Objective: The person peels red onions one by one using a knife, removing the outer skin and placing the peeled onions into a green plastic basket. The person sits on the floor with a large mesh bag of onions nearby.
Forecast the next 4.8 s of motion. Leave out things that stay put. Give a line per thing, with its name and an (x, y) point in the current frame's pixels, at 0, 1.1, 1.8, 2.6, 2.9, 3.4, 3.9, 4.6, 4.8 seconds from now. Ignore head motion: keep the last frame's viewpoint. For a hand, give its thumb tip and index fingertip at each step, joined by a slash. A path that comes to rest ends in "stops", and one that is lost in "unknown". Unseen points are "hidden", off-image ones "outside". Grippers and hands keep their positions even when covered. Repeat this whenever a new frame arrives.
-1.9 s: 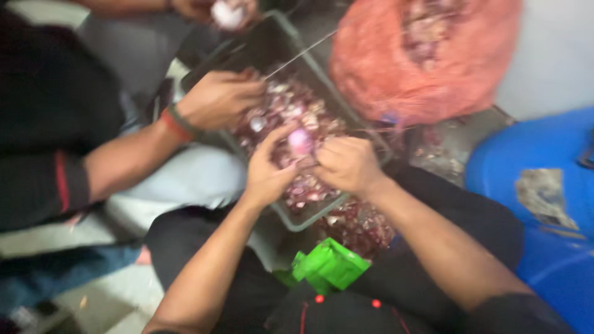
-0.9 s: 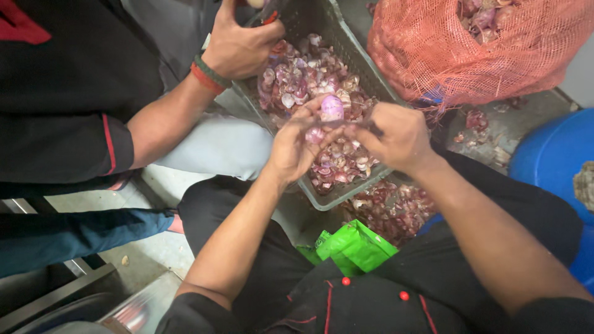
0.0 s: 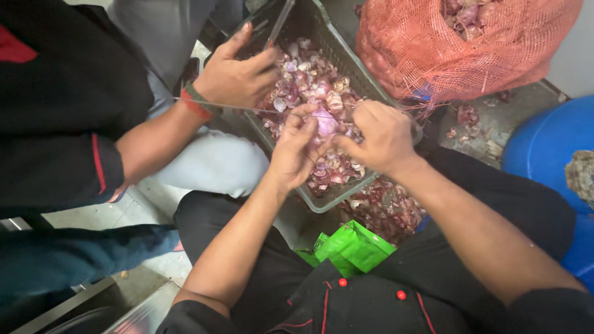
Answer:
long knife with brown handle: (283, 113) (287, 153) (323, 125) outside outside outside outside outside outside
peeled purple onion: (324, 122) (333, 122) (340, 124) (361, 151) (388, 184) (470, 69) (469, 37) hidden hidden
orange mesh bag of onions: (464, 42) (464, 42) (464, 42) (464, 42) (464, 42) (477, 19) outside outside outside
left hand: (311, 122)/(311, 109) (311, 121)/(324, 119) (321, 122)/(338, 119) (376, 159)/(366, 146) (405, 195)/(386, 178) (494, 73)/(468, 79) (490, 37)/(471, 56) (395, 13)/(387, 18) (388, 93)/(369, 91)
right hand: (335, 137)/(361, 128) (343, 143)/(369, 138) (351, 129)/(374, 122) (484, 51)/(461, 56) outside outside (593, 17)/outside (589, 23)/outside (589, 20)/outside

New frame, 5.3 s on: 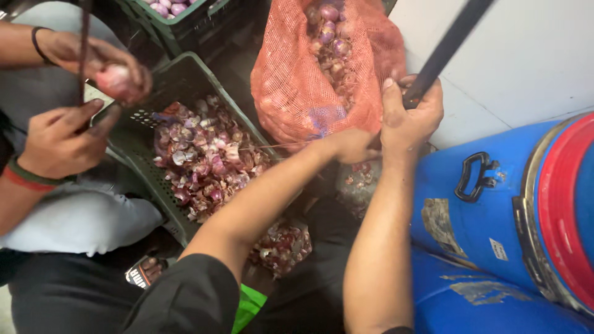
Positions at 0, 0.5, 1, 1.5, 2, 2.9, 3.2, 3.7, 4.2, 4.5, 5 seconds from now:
long knife with brown handle: (447, 46) (461, 56) (461, 43) (419, 34) (268, 178) (218, 203) (213, 199) (234, 208) (251, 208) (254, 202) (281, 204)
onion with papery skin: hidden hidden hidden (235, 195) (213, 210) (216, 223) (231, 235) (233, 225) (240, 216) (234, 192) (238, 212)
orange mesh bag of onions: (327, 72) (333, 77) (332, 72) (320, 96) stops
left hand: (376, 148)/(372, 142) (329, 102)/(324, 97) (356, 110)/(357, 90) (234, 176)/(246, 181) (205, 210)/(221, 193) (213, 226)/(230, 207) (222, 233)/(239, 215) (234, 223)/(245, 212) (227, 205)/(246, 204) (222, 191)/(232, 179) (246, 221)/(251, 204)
right hand: (391, 79)/(406, 83) (404, 70)/(419, 75) (400, 69)/(418, 73) (401, 75)/(387, 73) (272, 204)/(268, 209) (231, 247)/(233, 259) (227, 254)/(229, 261) (241, 240)/(238, 246) (254, 232)/(247, 236) (270, 218)/(255, 229) (280, 218)/(277, 222)

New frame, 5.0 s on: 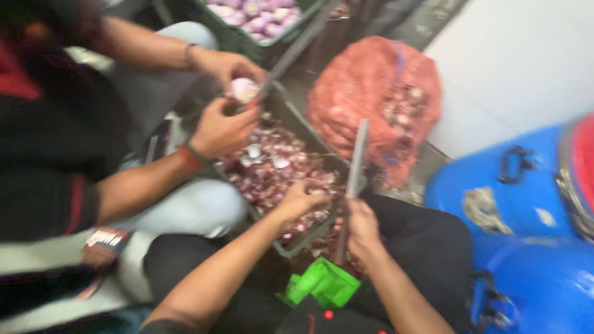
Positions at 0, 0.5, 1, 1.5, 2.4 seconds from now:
long knife with brown handle: (353, 186) (330, 160) (355, 199) (329, 186) (324, 190)
onion with papery skin: (316, 193) (309, 199) (305, 190) (315, 197) (324, 203)
left hand: (326, 198)/(323, 188) (315, 192)/(315, 200) (302, 172)/(315, 184) (316, 175)/(331, 181) (315, 179)/(327, 188)
right hand: (353, 197)/(347, 202) (350, 217)/(340, 233) (355, 219)/(347, 226) (334, 213)/(329, 224) (329, 215)/(321, 222)

